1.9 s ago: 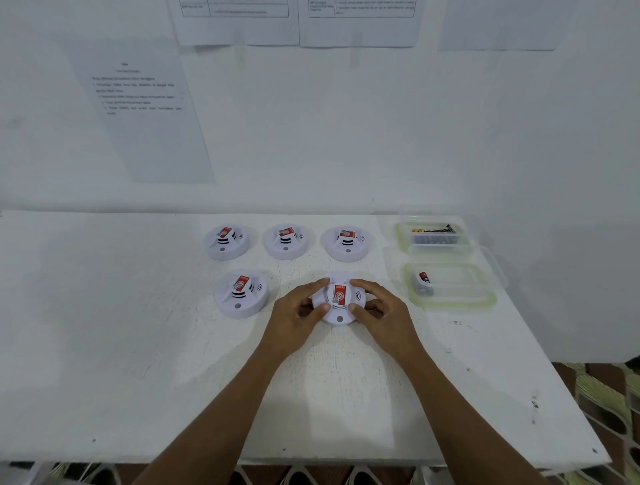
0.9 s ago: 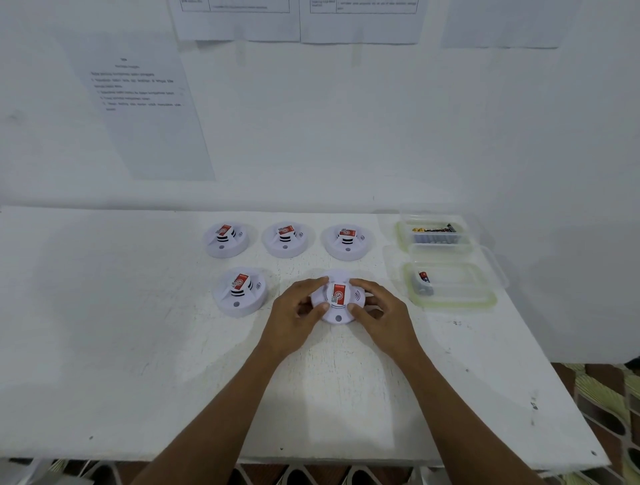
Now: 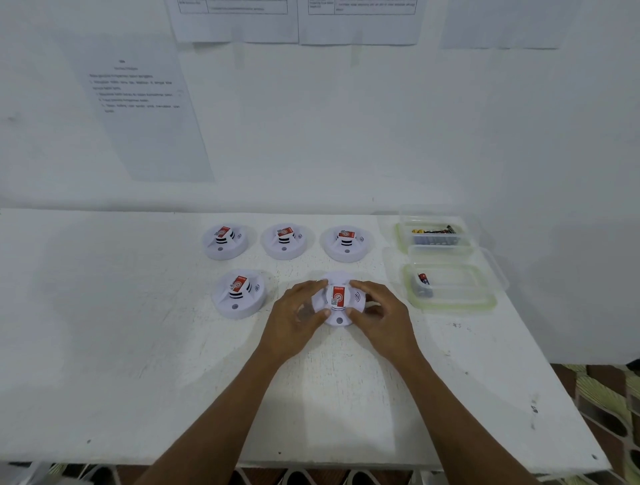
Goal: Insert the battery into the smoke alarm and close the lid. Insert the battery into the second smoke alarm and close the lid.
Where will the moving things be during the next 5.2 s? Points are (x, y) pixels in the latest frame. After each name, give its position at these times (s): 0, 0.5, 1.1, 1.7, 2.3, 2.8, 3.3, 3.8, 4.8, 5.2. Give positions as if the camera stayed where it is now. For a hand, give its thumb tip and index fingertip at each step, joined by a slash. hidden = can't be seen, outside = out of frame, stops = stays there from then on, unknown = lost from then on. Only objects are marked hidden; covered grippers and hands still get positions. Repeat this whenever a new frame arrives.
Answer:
white round smoke alarm: (239, 293) (239, 293) (232, 293) (245, 280) (239, 282) (219, 284) (187, 283) (224, 272) (305, 272) (370, 270)
white plastic alarm lid: hidden hidden hidden (250, 279) (247, 279) (232, 281) (257, 300) (258, 305) stops
black AA battery: hidden hidden hidden hidden hidden hidden (183, 268) (233, 257) (328, 239) (440, 273)
black AA battery: hidden hidden hidden hidden hidden hidden (176, 276) (221, 264) (301, 264) (372, 262)
left hand: (330, 306)/(325, 281) (327, 299)/(321, 282) (240, 312)/(236, 276) (251, 317)/(237, 249) (248, 317)/(244, 253) (235, 318)/(230, 262) (195, 319)/(192, 260) (237, 296)/(243, 257) (311, 308)/(308, 247) (376, 308)/(368, 242)
right hand: (348, 310)/(353, 283) (348, 302)/(352, 283) (265, 311)/(260, 286) (260, 288)/(272, 263) (233, 293)/(259, 254) (220, 297)/(231, 273) (264, 281)/(258, 281) (228, 266)/(240, 262) (332, 232)/(330, 234) (434, 260)/(438, 263)

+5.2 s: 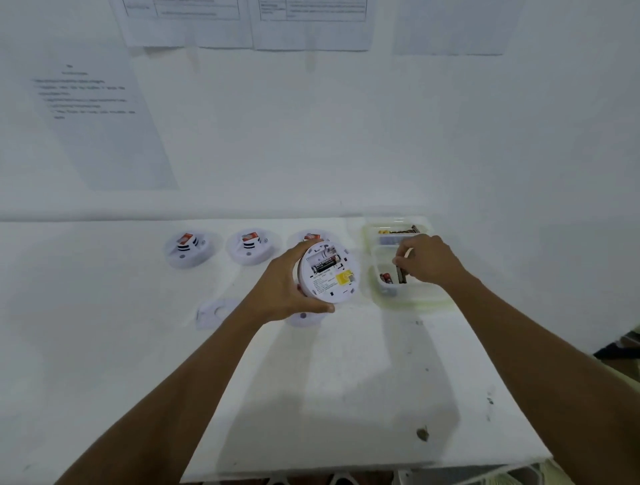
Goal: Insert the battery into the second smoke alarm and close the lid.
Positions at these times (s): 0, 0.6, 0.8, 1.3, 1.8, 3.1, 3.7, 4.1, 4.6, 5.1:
white round smoke alarm: (327, 272) (352, 271) (353, 271) (354, 267) (352, 259) (350, 224) (353, 217) (349, 219) (345, 216) (355, 225)
black AA battery: (326, 264) (350, 263) (353, 264) (354, 259) (407, 277) stops
blue and yellow AA battery: hidden hidden hidden hidden hidden (382, 222) (351, 214) (346, 213) (343, 210) (352, 220)
left hand: (334, 310)/(325, 244) (363, 307)/(348, 244) (368, 307)/(350, 243) (370, 297)/(356, 242) (365, 295)/(347, 235) (360, 250)/(347, 203) (368, 242)/(353, 198) (356, 247)/(346, 199) (353, 244)/(346, 197) (367, 254)/(356, 207)
right hand: (395, 260)/(399, 263) (375, 255)/(371, 256) (369, 257)/(363, 257) (360, 246)/(368, 246) (405, 276)/(408, 272) (383, 212)/(386, 211) (364, 211)/(360, 206) (386, 213)/(382, 211) (380, 234)/(381, 231) (362, 205)/(361, 201)

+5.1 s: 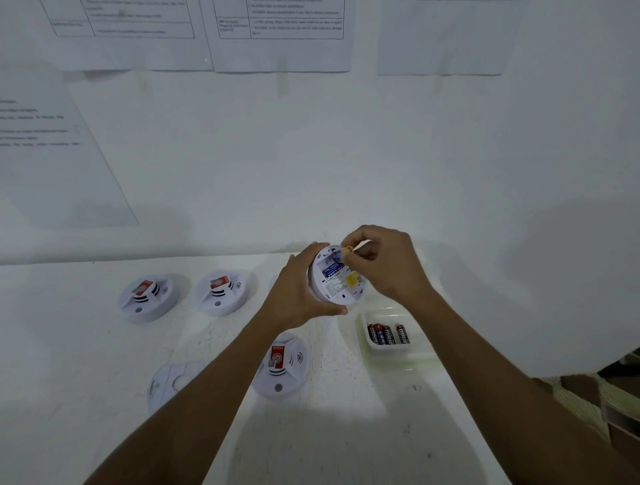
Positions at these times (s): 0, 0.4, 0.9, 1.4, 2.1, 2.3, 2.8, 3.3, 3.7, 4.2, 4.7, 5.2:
white round smoke alarm: (338, 275) (335, 296) (244, 346) (88, 370) (137, 365) (137, 362) (137, 357) (139, 358) (137, 371) (152, 388) stops
white plastic alarm lid: (174, 383) (174, 383) (175, 382) (176, 381) (156, 353) (156, 352) (151, 350) hidden hidden hidden hidden hidden
blue and yellow AA battery: (335, 269) (300, 294) (244, 334) (84, 360) hidden hidden hidden hidden hidden hidden hidden hidden
blue and yellow AA battery: (341, 254) (335, 276) (239, 324) (80, 350) hidden hidden hidden hidden hidden hidden hidden hidden
left hand: (354, 310)/(340, 253) (353, 332)/(333, 264) (253, 395)/(244, 309) (94, 423)/(93, 334) (150, 411)/(134, 334) (142, 407)/(144, 328) (137, 393)/(149, 321) (136, 369)/(132, 315) (122, 365)/(129, 334) (134, 395)/(136, 359) (137, 398)/(135, 362) (122, 407)/(132, 361)
right hand: (345, 253)/(345, 249) (318, 285)/(340, 239) (269, 312)/(270, 291) (168, 409)/(170, 360) (158, 353)/(153, 337) (132, 378)/(159, 341) (125, 359)/(156, 328) (147, 345)/(148, 329) (145, 385)/(161, 345) (150, 414)/(171, 364) (155, 415)/(176, 366) (158, 411)/(177, 366)

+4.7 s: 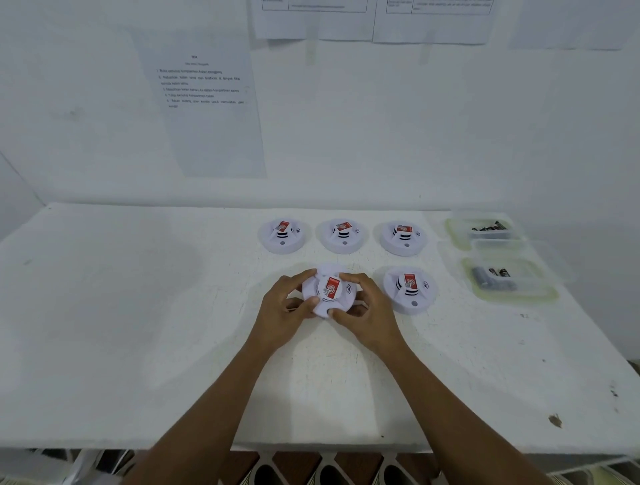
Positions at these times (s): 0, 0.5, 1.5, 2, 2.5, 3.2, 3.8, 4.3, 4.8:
right hand: (330, 310)/(341, 277) (330, 308)/(341, 277) (346, 297)/(344, 275) (343, 297)/(343, 275) (343, 298)/(343, 275) (343, 298)/(343, 275) (343, 297)/(344, 275) (344, 298)/(344, 276) (329, 290)/(331, 268)

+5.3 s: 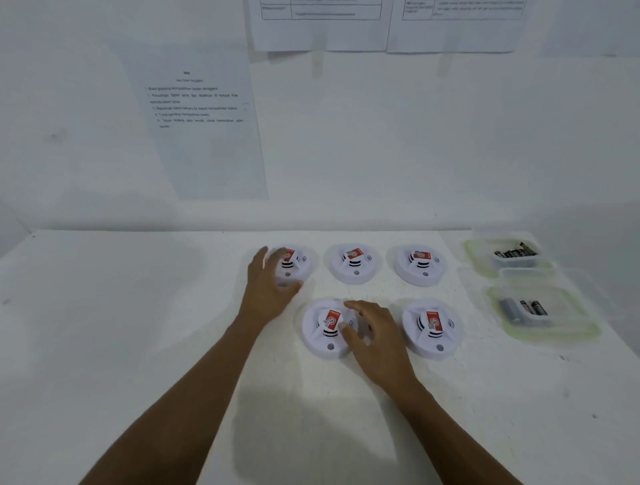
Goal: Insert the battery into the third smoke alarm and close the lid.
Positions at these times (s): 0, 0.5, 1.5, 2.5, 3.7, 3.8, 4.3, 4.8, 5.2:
white round smoke alarm: (291, 263) (309, 262) (355, 277) (251, 280) (447, 292) (461, 292) (531, 297) (542, 294) (541, 283)
white plastic alarm lid: hidden hidden (357, 273) (310, 258) (304, 273) stops
blue and yellow AA battery: hidden hidden hidden (244, 266) (448, 274) (470, 277) (547, 258) (554, 306) hidden
blue and yellow AA battery: hidden hidden hidden (248, 273) hidden hidden (516, 286) (528, 284) (528, 274)
left hand: (300, 284)/(281, 253) (319, 273)/(306, 245) (371, 315)/(354, 249) (266, 315)/(250, 259) (464, 326)/(450, 271) (476, 328)/(464, 273) (528, 335)/(506, 263) (538, 334)/(512, 262) (546, 321)/(514, 255)
right hand: (340, 323)/(345, 304) (330, 281)/(324, 256) (356, 286)/(368, 253) (325, 243)/(311, 247) (437, 273)/(455, 274) (457, 275)/(474, 274) (540, 259)/(534, 252) (554, 297)/(545, 299) (554, 273)/(552, 267)

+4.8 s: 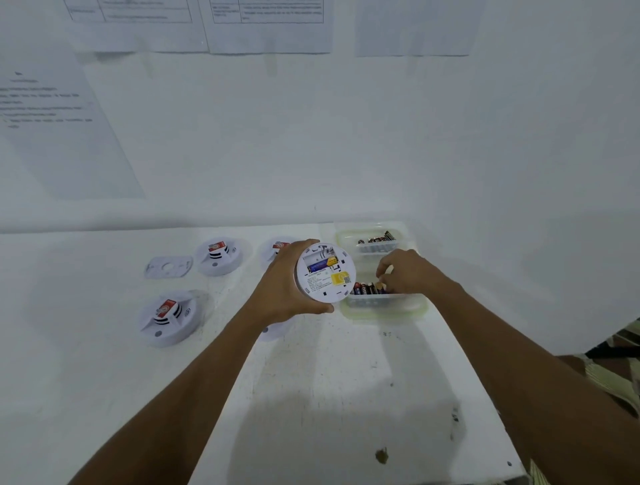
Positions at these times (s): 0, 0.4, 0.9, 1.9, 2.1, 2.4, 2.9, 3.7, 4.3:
white round smoke alarm: (325, 272) (327, 262) (335, 257) (330, 252) (326, 248) (321, 237) (320, 233) (324, 230) (321, 226)
blue and yellow AA battery: (322, 264) (325, 255) (332, 249) (388, 287) stops
black AA battery: hidden hidden hidden hidden hidden hidden (361, 238) (322, 225) (319, 220)
left hand: (335, 310)/(320, 246) (342, 297)/(326, 239) (349, 282)/(334, 234) (337, 288)/(324, 226) (335, 284)/(322, 223) (331, 270)/(316, 211) (328, 264)/(314, 209) (340, 261)/(323, 209) (329, 258)/(315, 203)
right hand: (384, 278)/(380, 281) (358, 254)/(356, 249) (345, 249)/(344, 245) (385, 278)/(382, 279) (388, 270)/(384, 274) (366, 231)/(365, 231) (356, 234)/(355, 231) (337, 225)/(334, 219) (374, 238)/(371, 232)

